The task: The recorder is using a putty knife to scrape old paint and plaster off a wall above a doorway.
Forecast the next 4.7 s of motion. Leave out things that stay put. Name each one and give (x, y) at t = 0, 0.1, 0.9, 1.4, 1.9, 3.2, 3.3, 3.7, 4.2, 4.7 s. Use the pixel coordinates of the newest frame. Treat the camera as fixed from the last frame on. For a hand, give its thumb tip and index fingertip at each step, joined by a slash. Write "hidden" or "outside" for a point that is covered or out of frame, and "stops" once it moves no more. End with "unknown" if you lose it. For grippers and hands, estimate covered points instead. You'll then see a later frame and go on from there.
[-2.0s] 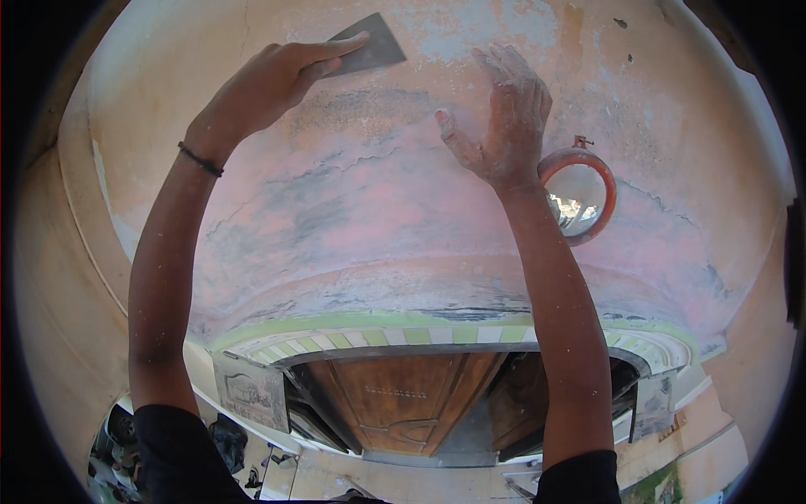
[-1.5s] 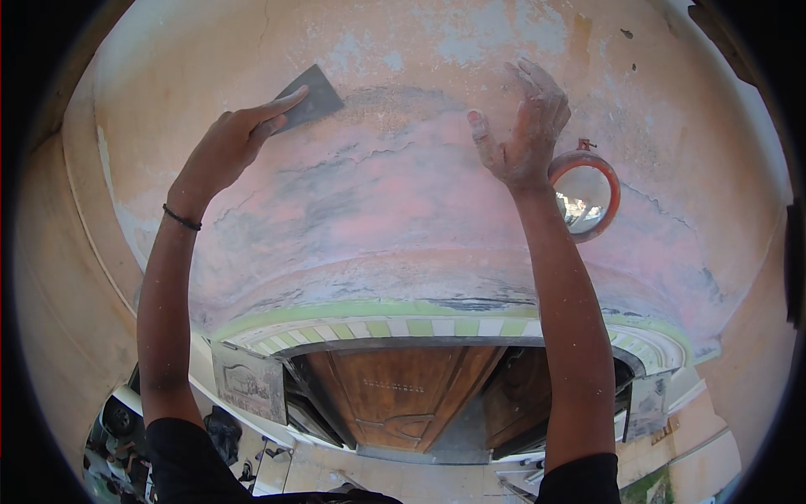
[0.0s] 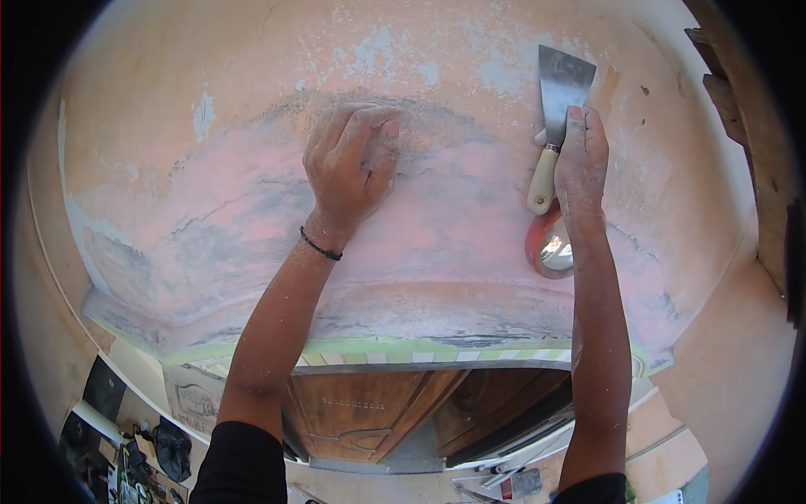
metal putty knife with cream handle: (558, 111) (567, 107) (584, 67) (458, 40) (464, 31) (572, 51) (515, 12) (572, 49) (567, 54) (528, 54)
left hand: (391, 117)/(391, 109) (419, 145)/(419, 134) (443, 165)/(451, 143) (435, 160)/(442, 141) (436, 162)/(440, 145) (442, 166)/(449, 148) (440, 167)/(446, 148) (447, 162)/(453, 146) (442, 164)/(448, 148) (436, 164)/(442, 148)
right hand: (583, 105)/(566, 115) (579, 102)/(565, 115) (568, 61)/(597, 74) (451, 42)/(498, 44) (463, 34)/(511, 41) (556, 44)/(589, 61) (512, 16)/(561, 24) (562, 47)/(595, 63) (555, 55)/(585, 70) (520, 56)/(561, 71)

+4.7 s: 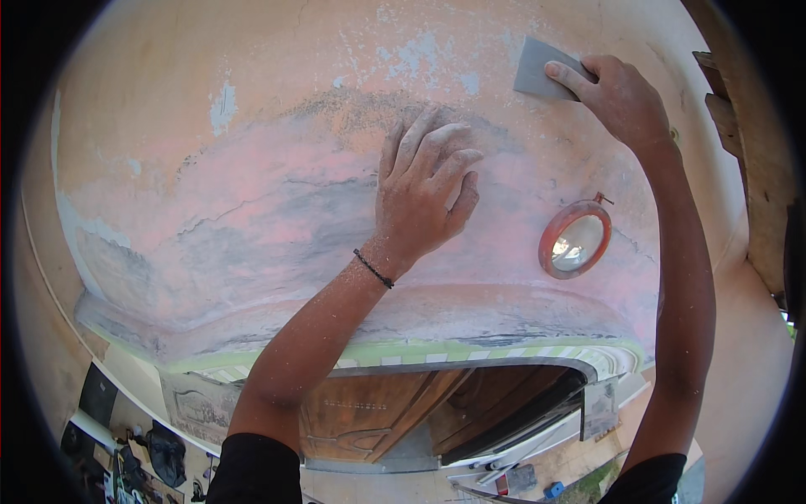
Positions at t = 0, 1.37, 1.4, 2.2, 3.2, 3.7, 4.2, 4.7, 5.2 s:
metal putty knife with cream handle: (555, 71) (553, 80) (538, 69) (506, 64) (467, 45) (421, 43) (421, 44) (420, 46) (416, 60)
left hand: (466, 173)/(474, 159) (467, 168)/(473, 154) (469, 167)/(474, 153) (456, 174)/(464, 162) (455, 171)/(462, 161) (454, 173)/(458, 163) (469, 174)/(474, 166) (461, 177)/(466, 168) (459, 177)/(464, 168)
right hand: (550, 73)/(583, 88) (541, 70)/(573, 88) (532, 64)/(565, 84) (503, 59)/(543, 75) (466, 42)/(513, 57) (433, 35)/(477, 40) (462, 26)/(505, 37) (441, 31)/(488, 43) (430, 44)/(476, 55)

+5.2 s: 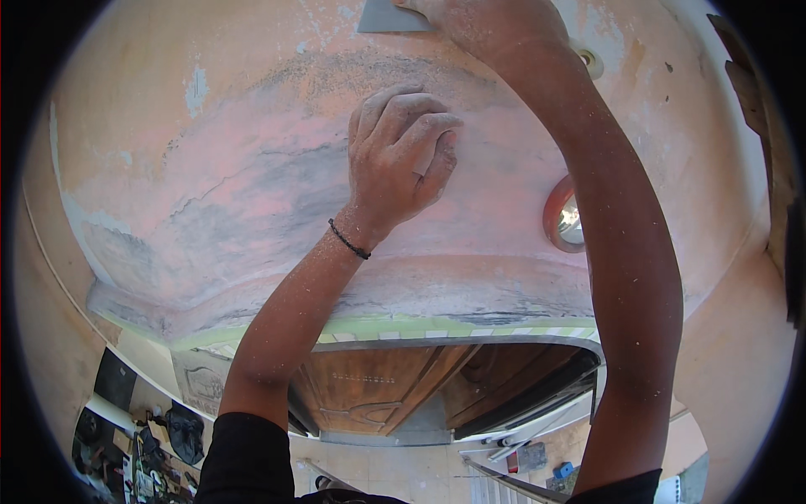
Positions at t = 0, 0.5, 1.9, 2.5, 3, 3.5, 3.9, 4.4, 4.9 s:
metal putty knife with cream handle: (395, 16) (605, 98) (581, 93) (545, 125) (510, 96) (420, 52) (216, 152) (197, 134) (218, 58)
left hand: (448, 138)/(453, 127) (461, 137)/(468, 127) (448, 137)/(454, 125) (443, 137)/(448, 124) (450, 133)/(455, 119) (422, 115)/(424, 68) (212, 202)/(207, 154) (189, 182)/(195, 124) (207, 113)/(212, 61)
right hand: outside/(464, 8) (600, 89)/(634, 118) (574, 106)/(584, 87) (540, 136)/(552, 106) (500, 123)/(510, 88) (435, 59)/(441, 20) (478, 292)/(490, 255) (448, 311)/(475, 263) (442, 329)/(468, 275)

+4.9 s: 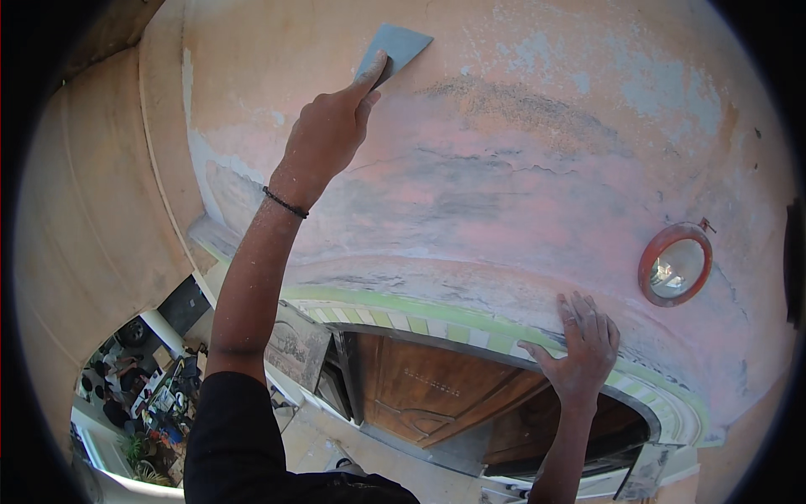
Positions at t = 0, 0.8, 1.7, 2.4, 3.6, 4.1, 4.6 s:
metal putty knife with cream handle: (384, 60) (357, 55) (369, 109) (381, 40) (384, 53) (358, 106) (355, 49)
left hand: (370, 103)/(378, 62) (353, 86)/(355, 49) (371, 140)/(376, 98) (376, 77)/(380, 40) (384, 82)/(385, 50) (363, 121)/(362, 91) (355, 70)/(352, 50)
right hand: (526, 345)/(562, 301) (528, 343)/(565, 302) (532, 345)/(566, 307) (614, 286)/(635, 276) (708, 210)/(708, 224) (710, 209)/(710, 218) (704, 205)/(704, 215)

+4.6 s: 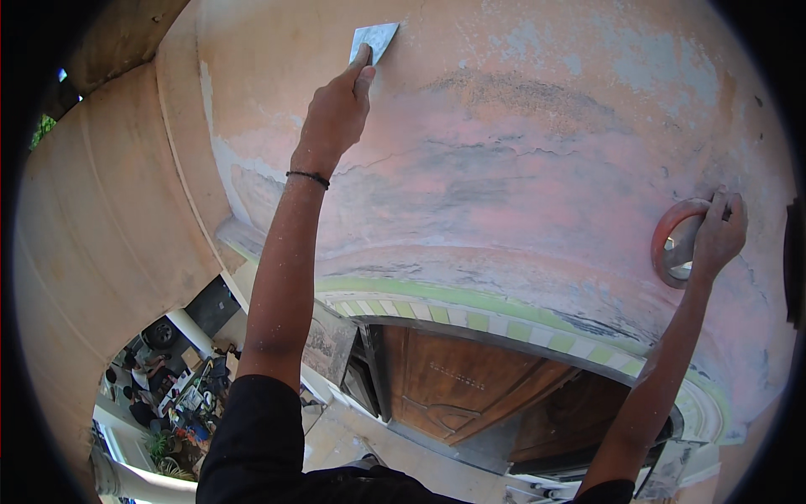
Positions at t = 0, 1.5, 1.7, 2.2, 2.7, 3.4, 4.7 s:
metal putty knife with cream handle: (368, 50) (376, 46) (383, 112) (358, 102) (365, 63) (363, 96) (344, 75)
left hand: (370, 70)/(366, 51) (381, 65)/(377, 50) (386, 134)/(383, 104) (360, 125)/(356, 104) (366, 89)/(365, 67) (367, 118)/(362, 93) (349, 99)/(345, 82)

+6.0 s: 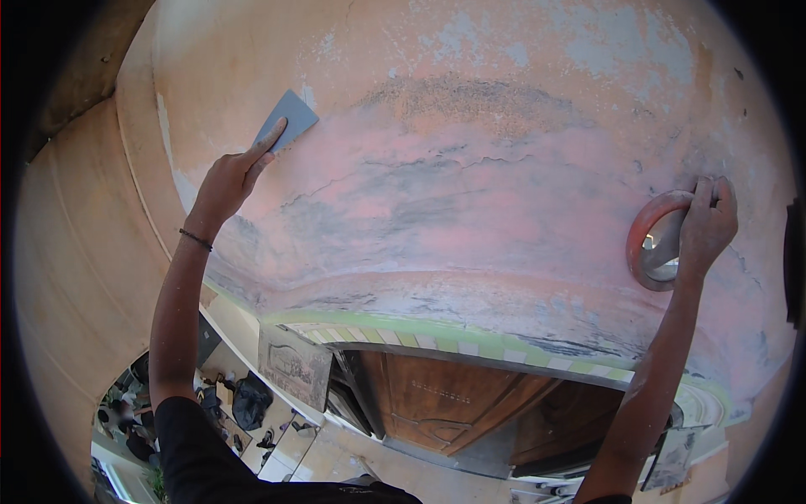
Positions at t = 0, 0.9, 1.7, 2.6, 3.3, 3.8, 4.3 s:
metal putty knife with cream handle: (280, 129) (473, 16) (461, 49) (293, 146) (268, 117) (293, 104) (254, 141)
left hand: (281, 147)/(292, 112) (441, 52)/(469, 19) (428, 85)/(454, 47) (286, 156)/(292, 161) (284, 103)/(261, 136) (308, 98)/(280, 128) (264, 129)/(240, 161)

